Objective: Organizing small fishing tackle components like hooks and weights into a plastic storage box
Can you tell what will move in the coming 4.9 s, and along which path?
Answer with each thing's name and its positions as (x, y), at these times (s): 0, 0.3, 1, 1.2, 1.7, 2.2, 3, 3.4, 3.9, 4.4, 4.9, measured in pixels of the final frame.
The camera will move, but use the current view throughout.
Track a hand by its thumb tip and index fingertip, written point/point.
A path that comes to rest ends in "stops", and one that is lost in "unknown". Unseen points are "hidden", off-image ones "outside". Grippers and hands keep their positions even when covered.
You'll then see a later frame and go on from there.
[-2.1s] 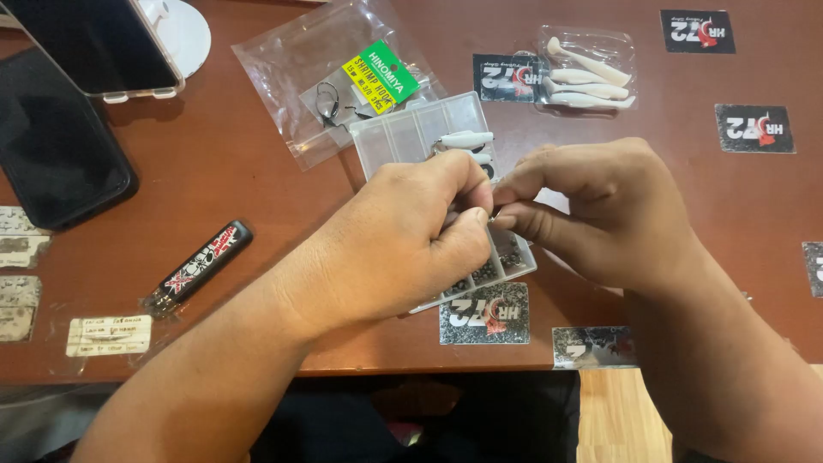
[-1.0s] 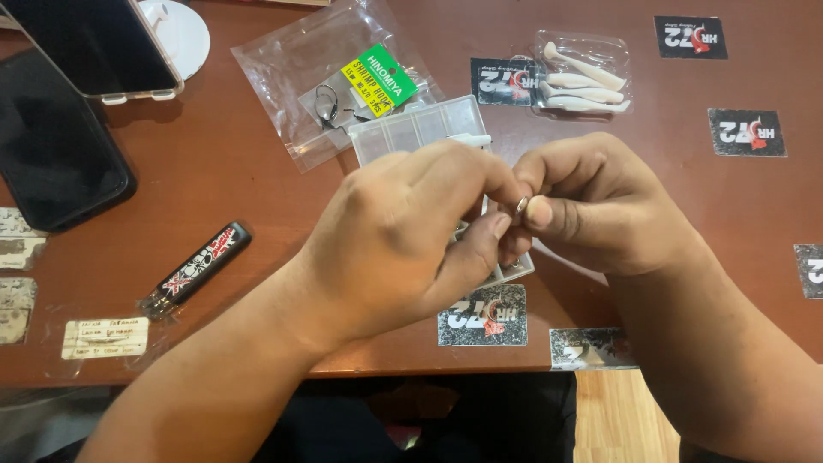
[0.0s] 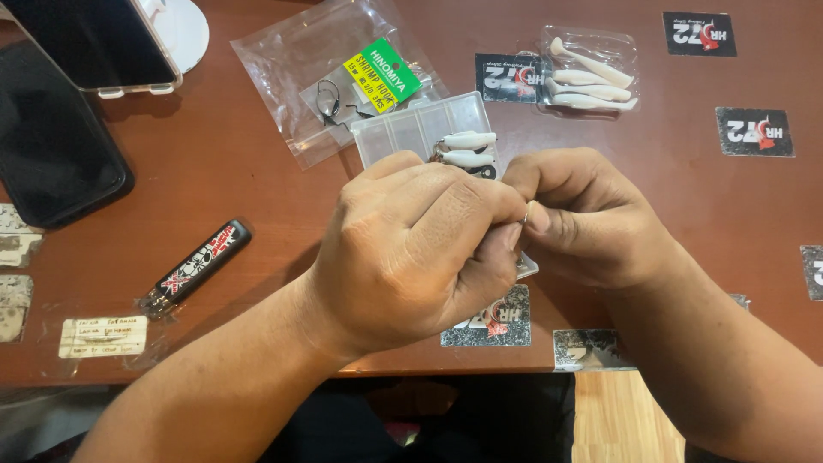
small metal split ring: (525, 219) (520, 216) (512, 224) (509, 227) (513, 215) (525, 220) (517, 231) (519, 230) (519, 227) (511, 224) (511, 210)
left hand: (502, 211)/(510, 214) (495, 208)/(503, 210) (494, 227)/(484, 231) (486, 231)/(483, 230) (492, 217)/(491, 211) (488, 216)/(502, 223) (491, 221)/(499, 223) (492, 223)/(502, 222) (491, 221)/(499, 226) (486, 210)/(495, 223) (473, 198)/(484, 218)
right hand: (529, 219)/(516, 235) (525, 213)/(506, 226) (524, 225)/(509, 231) (522, 227)/(510, 234) (528, 218)/(514, 222) (524, 221)/(507, 213) (516, 222)/(518, 223) (520, 223)/(526, 223) (515, 228)/(515, 223) (514, 231)/(513, 220) (522, 210)/(499, 212)

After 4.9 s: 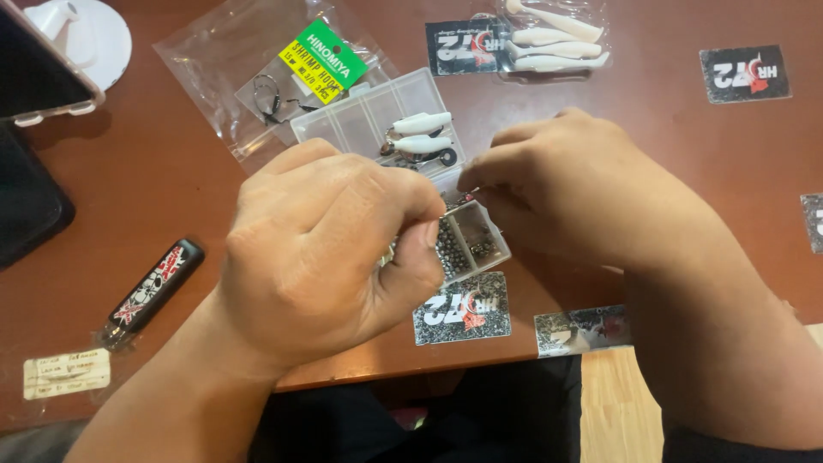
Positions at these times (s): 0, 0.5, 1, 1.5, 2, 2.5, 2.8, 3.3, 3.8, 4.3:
small metal split ring: (453, 210) (450, 222) (447, 227) (447, 229) (446, 225) (449, 220) (450, 218) (461, 221) (467, 224) hidden
small dark fishing swivel: hidden hidden hidden hidden hidden (478, 200) (479, 201) (470, 223) (472, 225) hidden
left hand: (405, 200)/(424, 221) (407, 213)/(423, 222) (406, 222)/(415, 232) (408, 223)/(413, 231) (406, 219)/(419, 224) (410, 218)/(417, 221) (412, 219)/(419, 220) (425, 220)/(427, 223) (431, 226)/(428, 225) (432, 221)/(432, 220)
right hand: (489, 192)/(466, 195) (491, 211)/(479, 223) (481, 220)/(485, 215) (479, 223)/(483, 210) (498, 204)/(489, 208) (486, 208)/(495, 201) (488, 210)/(483, 177) (488, 232)/(471, 179) (490, 207)/(471, 184) (474, 195)/(447, 210)

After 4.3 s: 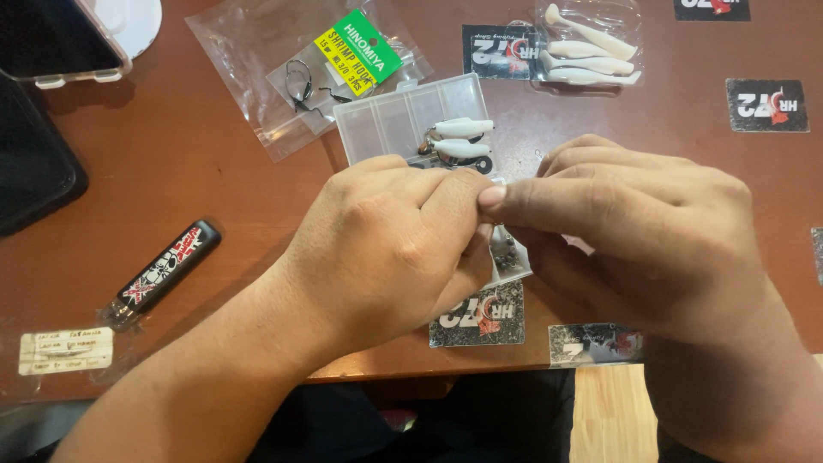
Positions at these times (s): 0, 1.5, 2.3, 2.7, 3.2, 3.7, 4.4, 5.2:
small metal split ring: hidden hidden hidden (480, 236) (480, 239) hidden hidden (483, 214)
left hand: (467, 217)/(469, 216) (474, 231)/(472, 246) (460, 233)/(468, 244) (467, 230)/(476, 236) (460, 230)/(478, 242) (475, 222)/(476, 226) (455, 210)/(468, 231) (466, 223)/(476, 230)
right hand: (520, 193)/(492, 206) (501, 204)/(498, 204) (487, 209)/(483, 215) (485, 228)/(478, 220) (494, 240)/(484, 227) (498, 252)/(478, 225) (486, 258)/(453, 223) (508, 219)/(492, 231)

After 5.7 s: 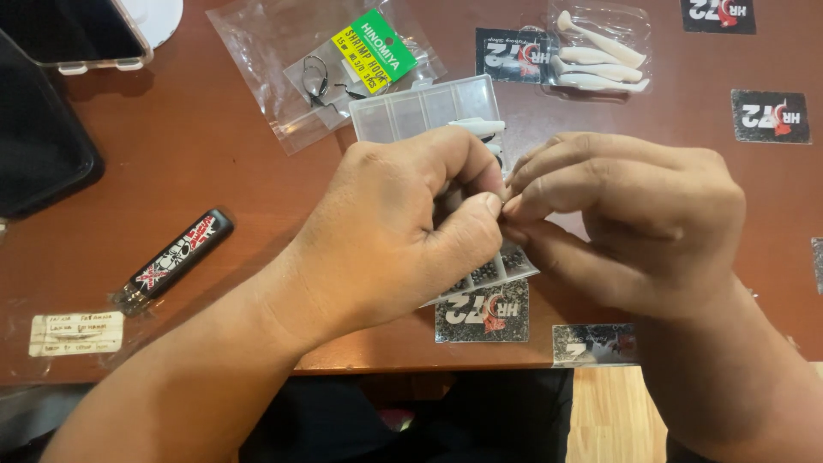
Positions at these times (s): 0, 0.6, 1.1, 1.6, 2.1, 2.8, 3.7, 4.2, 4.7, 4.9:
small metal split ring: (504, 210) (512, 211) (517, 216) (521, 223) (517, 238) (529, 233) (527, 235) (524, 241) (521, 232) (520, 229)
small dark fishing swivel: (510, 216) (521, 214) (528, 215) (527, 221) (523, 238) (537, 236) (534, 235) (529, 244) (544, 227) (549, 221)
left hand: (482, 212)/(490, 215) (487, 218)/(497, 215) (490, 218)/(498, 211) (488, 225)/(497, 225) (484, 231)/(490, 235) (495, 230)/(501, 225) (497, 240)/(504, 239) (493, 249)/(499, 244) (492, 225)/(491, 228) (481, 223)/(486, 226)
right hand: (503, 217)/(519, 222) (523, 227)/(541, 209) (531, 231)/(550, 210) (526, 245)/(537, 222) (527, 252)/(540, 250) (549, 253)/(561, 240) (533, 249)/(551, 244) (521, 267)/(548, 260) (566, 238)/(577, 230) (552, 224)/(571, 202)

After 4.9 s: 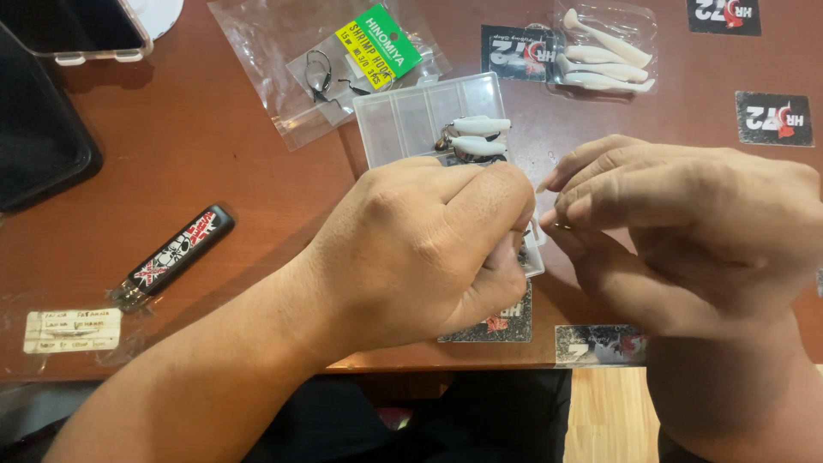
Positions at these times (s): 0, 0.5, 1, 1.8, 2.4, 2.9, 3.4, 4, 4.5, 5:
small metal split ring: (532, 233) (529, 224) (525, 218) (528, 221) (527, 225) (525, 224) (520, 226) hidden hidden hidden
small dark fishing swivel: (562, 225) (534, 224) (530, 219) (532, 226) (531, 230) (529, 229) (523, 233) hidden hidden hidden
left hand: (491, 226)/(497, 230) (502, 216)/(497, 221) (497, 210)/(498, 213) (502, 227)/(508, 213) (500, 227)/(505, 220) (497, 225)/(502, 217) (494, 226)/(507, 216) (492, 215)/(496, 206) (492, 204)/(504, 200) (487, 188)/(500, 205)
right hand: (564, 228)/(586, 207) (548, 206)/(551, 229) (540, 195)/(545, 215) (553, 190)/(540, 217) (542, 199)/(545, 220) (542, 201)/(540, 213) (546, 193)/(536, 222) (530, 217)/(522, 209) (554, 176)/(535, 206) (538, 196)/(548, 198)

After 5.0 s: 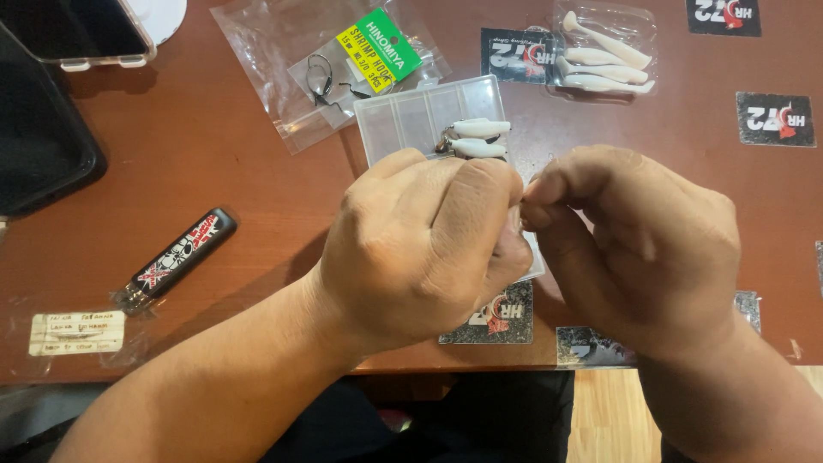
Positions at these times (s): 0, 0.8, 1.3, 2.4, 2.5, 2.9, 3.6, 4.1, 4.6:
small metal split ring: hidden hidden (530, 207) hidden hidden (528, 212) (532, 213) (534, 223) (520, 191)
small dark fishing swivel: hidden hidden (534, 209) hidden hidden (532, 212) (538, 213) (544, 222) (522, 202)
left hand: (483, 188)/(496, 205) (493, 195)/(496, 213) (494, 208)/(495, 220) (527, 224)/(511, 217) (528, 222)/(509, 219) (513, 218)/(506, 218) (517, 221)/(516, 221) (520, 232)/(525, 219) (497, 197)/(497, 196)
right hand: (535, 196)/(545, 198) (530, 208)/(543, 203) (535, 214)/(545, 210) (543, 226)/(541, 237) (544, 225)/(543, 237) (541, 221)/(541, 229) (543, 221)/(519, 211) (544, 228)/(538, 219) (557, 194)/(538, 203)

